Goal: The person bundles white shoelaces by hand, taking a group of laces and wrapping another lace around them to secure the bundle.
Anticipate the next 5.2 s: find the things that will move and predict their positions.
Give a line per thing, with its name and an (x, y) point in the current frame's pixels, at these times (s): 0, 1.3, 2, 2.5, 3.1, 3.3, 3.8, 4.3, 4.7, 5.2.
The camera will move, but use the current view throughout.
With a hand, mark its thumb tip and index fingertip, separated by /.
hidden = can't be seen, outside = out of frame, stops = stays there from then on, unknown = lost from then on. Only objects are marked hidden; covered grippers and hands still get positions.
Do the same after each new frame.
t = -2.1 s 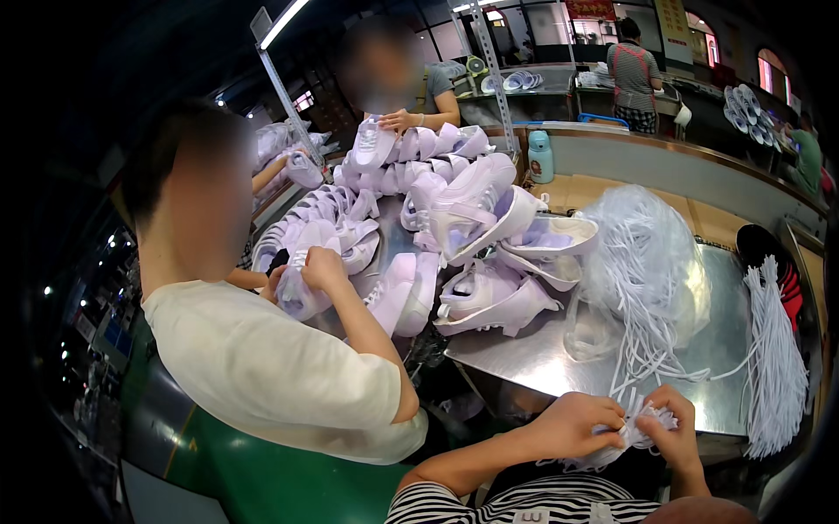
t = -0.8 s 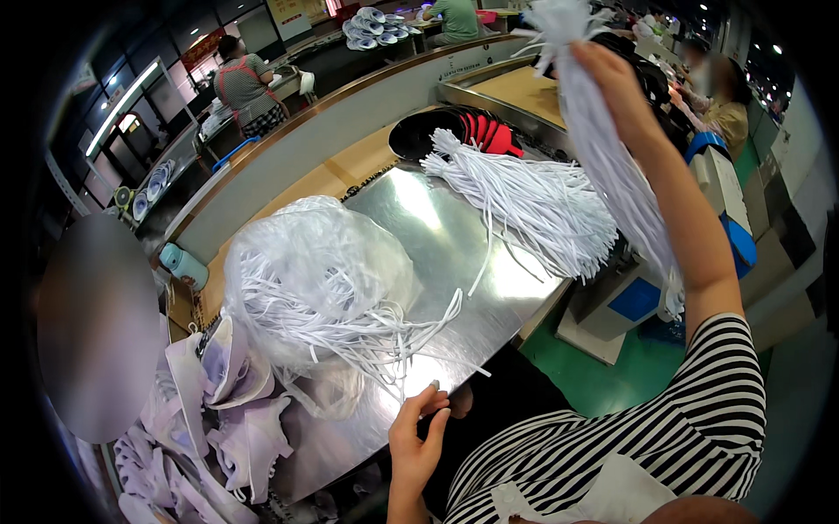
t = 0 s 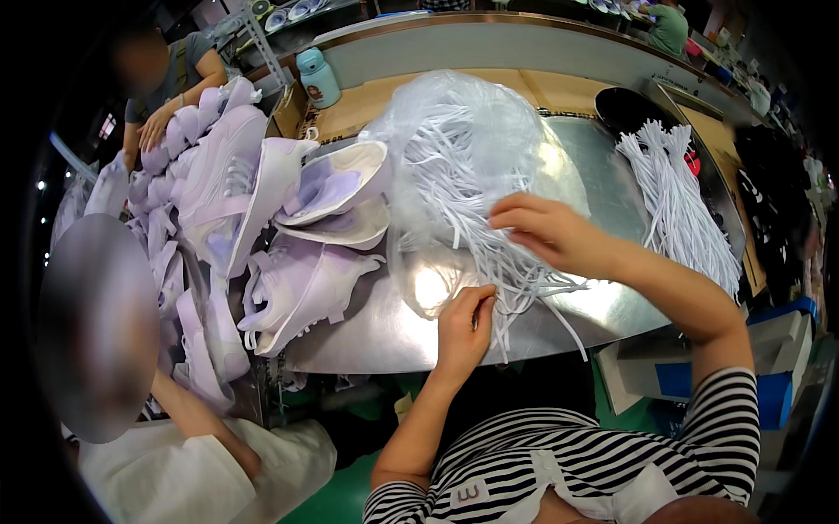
white shoelace bundle: (478, 229) (478, 229) (486, 213) (518, 204) (498, 213) (494, 225) (506, 222) (595, 97) (740, 161) (535, 349)
left hand: (491, 301)/(492, 291) (487, 300)/(489, 291) (384, 243)/(387, 242) (388, 239)/(389, 240) (410, 238)/(404, 235) (406, 239)/(402, 234) (410, 232)/(405, 229) (395, 239)/(394, 240) (414, 234)/(399, 228) (407, 284)/(398, 266)
right hand: (515, 243)/(498, 228) (531, 186)/(521, 178) (439, 224)/(431, 203) (518, 181)/(519, 171) (475, 281)/(438, 255) (457, 309)/(444, 298) (487, 267)/(466, 264) (722, 12)/outside unknown

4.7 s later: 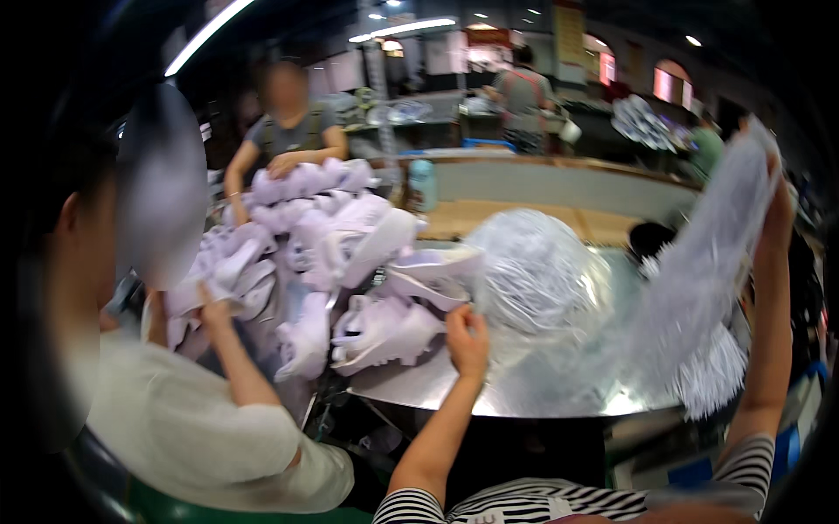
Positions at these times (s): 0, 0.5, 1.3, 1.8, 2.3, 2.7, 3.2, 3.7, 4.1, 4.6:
white shoelace bundle: (708, 249) (558, 392) (510, 401) (511, 388) (535, 372) (517, 383) (504, 382) (509, 375) (482, 311) (472, 308)
left hand: (480, 316)/(469, 310) (471, 343)/(468, 330) (524, 376)/(520, 340) (521, 371)/(510, 345) (534, 389)/(517, 355) (516, 372)/(499, 311) (526, 391)/(513, 335) (537, 362)/(533, 349) (505, 249)/(502, 251) (444, 201)/(442, 220)
right hand: (769, 160)/(743, 132) (605, 388)/(585, 349) (544, 379)/(525, 353) (537, 366)/(531, 340) (566, 326)/(547, 316) (541, 360)/(521, 336) (520, 363)/(506, 335) (551, 331)/(543, 290) (496, 430)/(498, 401) (536, 454)/(523, 426)

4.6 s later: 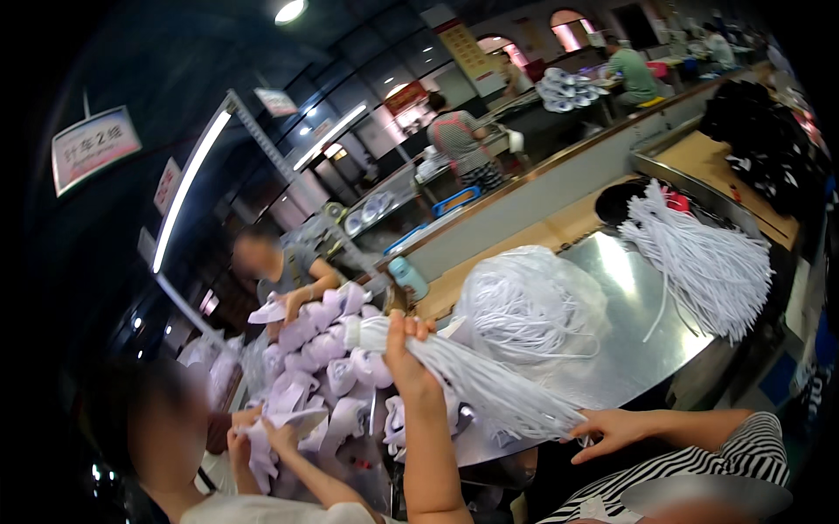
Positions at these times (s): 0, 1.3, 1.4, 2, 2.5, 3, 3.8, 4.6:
white shoelace bundle: (465, 373) (462, 317) (458, 333) (481, 367) (546, 449) (529, 454) (522, 450) (543, 439)
left hand: (393, 314)/(400, 327) (444, 268)/(446, 279) (409, 267)/(414, 282) (445, 293)/(445, 304) (561, 434)/(556, 422) (521, 449)/(508, 419) (518, 432)/(517, 425) (545, 430)/(534, 398)
right hand: (579, 463)/(565, 442) (519, 430)/(504, 401) (532, 463)/(513, 431) (593, 490)/(560, 479) (566, 425)/(551, 410) (569, 389)/(550, 398) (540, 429)/(523, 405) (563, 391)/(551, 382)

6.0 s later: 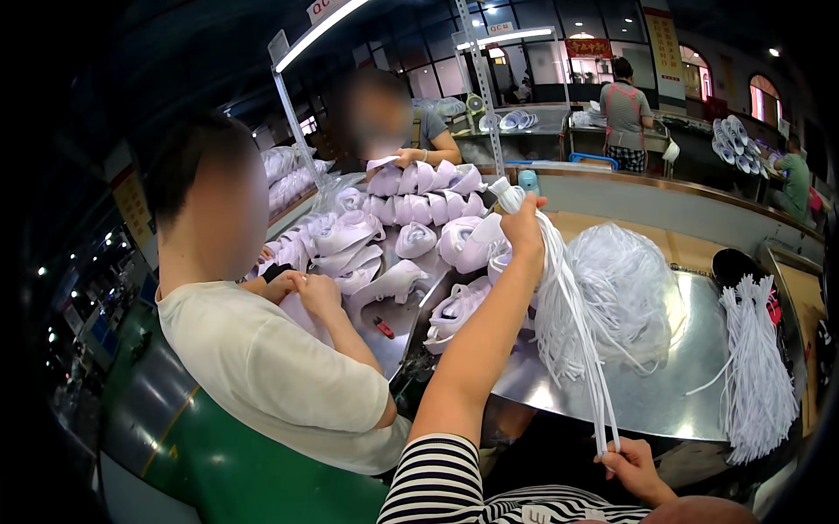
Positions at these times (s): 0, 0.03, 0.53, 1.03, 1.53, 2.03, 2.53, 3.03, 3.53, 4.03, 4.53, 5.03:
white shoelace bundle: (557, 288) (556, 292) (588, 391) (586, 412) (555, 433) (523, 450) (534, 327) (577, 296) (597, 317) (581, 298) (548, 297) (544, 305)
left hand: (528, 196)/(538, 202) (527, 196)/(537, 203) (642, 382)/(648, 357) (600, 431)/(599, 421) (546, 462)/(542, 457) (538, 449)/(543, 445) (506, 278)/(511, 269) (580, 211)/(580, 208) (608, 240)/(604, 241) (558, 208)/(563, 215) (517, 207)/(520, 222) (515, 216)/(518, 231)
right hand: (600, 463)/(595, 462) (601, 465)/(595, 464) (641, 384)/(632, 387) (637, 423)/(637, 429) (638, 466)/(635, 470) (641, 451)/(637, 454) (639, 459)/(637, 453) (563, 437)/(573, 397) (613, 452)/(612, 429) (599, 464)/(597, 435) (606, 449)/(612, 438) (601, 445)/(603, 442)

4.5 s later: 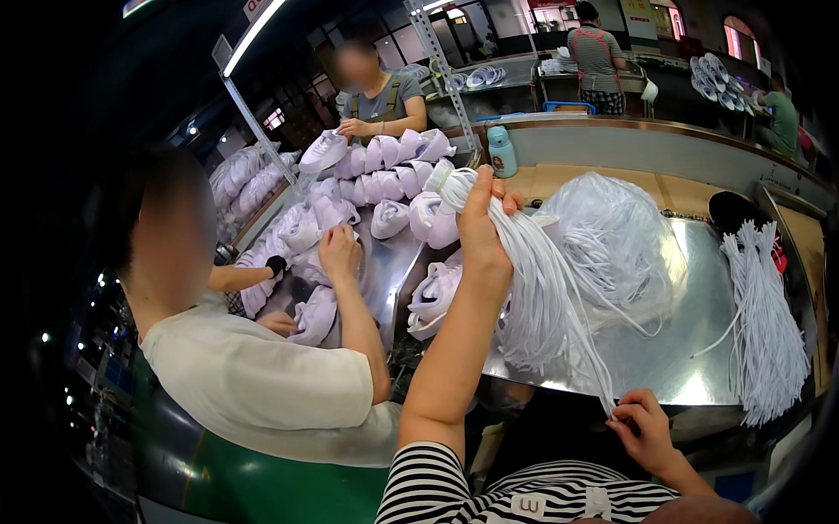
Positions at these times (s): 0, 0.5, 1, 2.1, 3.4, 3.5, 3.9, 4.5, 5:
white shoelace bundle: (531, 269) (529, 277) (538, 293) (541, 306) (602, 247) (604, 248) (568, 277) (575, 250) (554, 251)
left hand: (481, 170)/(488, 186) (484, 179)/(489, 195) (455, 187)/(461, 206) (463, 193)/(468, 208) (512, 29)/(513, 44) (513, 33)/(513, 44) (471, 61)/(459, 60) (507, 115)/(485, 115) (516, 120)/(510, 130)
right hand: (614, 426)/(619, 415) (608, 424)/(609, 420) (675, 321)/(651, 294) (633, 358)/(624, 355) (668, 344)/(673, 326) (670, 343)/(670, 333) (640, 439)/(620, 435) (687, 382)/(665, 366) (642, 394)/(645, 393)

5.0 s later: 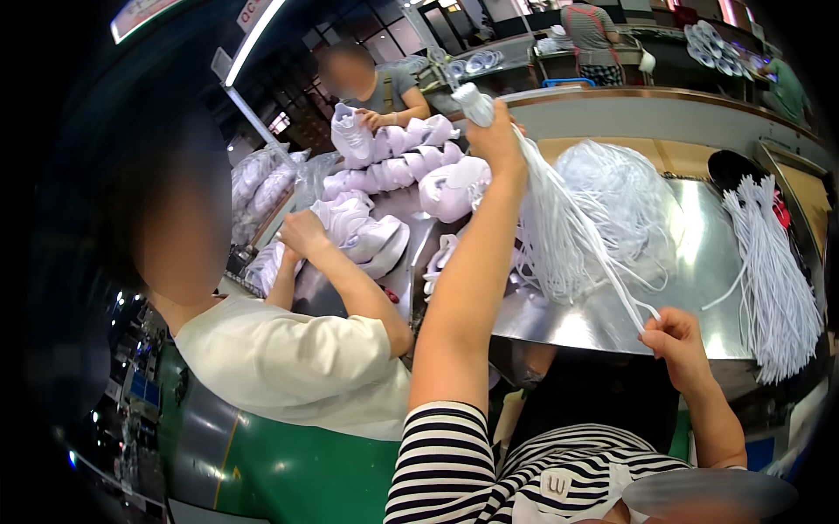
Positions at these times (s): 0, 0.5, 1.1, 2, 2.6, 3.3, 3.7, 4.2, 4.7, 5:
white shoelace bundle: (544, 210) (585, 178) (582, 218) (565, 187) (571, 218) (579, 314) (582, 323) (579, 356) (581, 390) (593, 407)
left hand: (499, 100)/(496, 110) (573, 78)/(578, 102) (565, 52)/(583, 92) (512, 15)/(510, 30) (522, 39)/(519, 50) (608, 296)/(605, 295) (560, 331)/(555, 243) (597, 351)/(597, 351) (622, 422)/(615, 426) (616, 443)/(616, 440)
right hand: (644, 338)/(647, 337) (609, 297)/(611, 267) (674, 250)/(654, 240) (564, 293)/(556, 261) (573, 325)/(575, 281) (616, 284)/(614, 243) (582, 302)/(575, 280) (604, 310)/(595, 301) (618, 383)/(616, 376) (653, 316)/(656, 310)

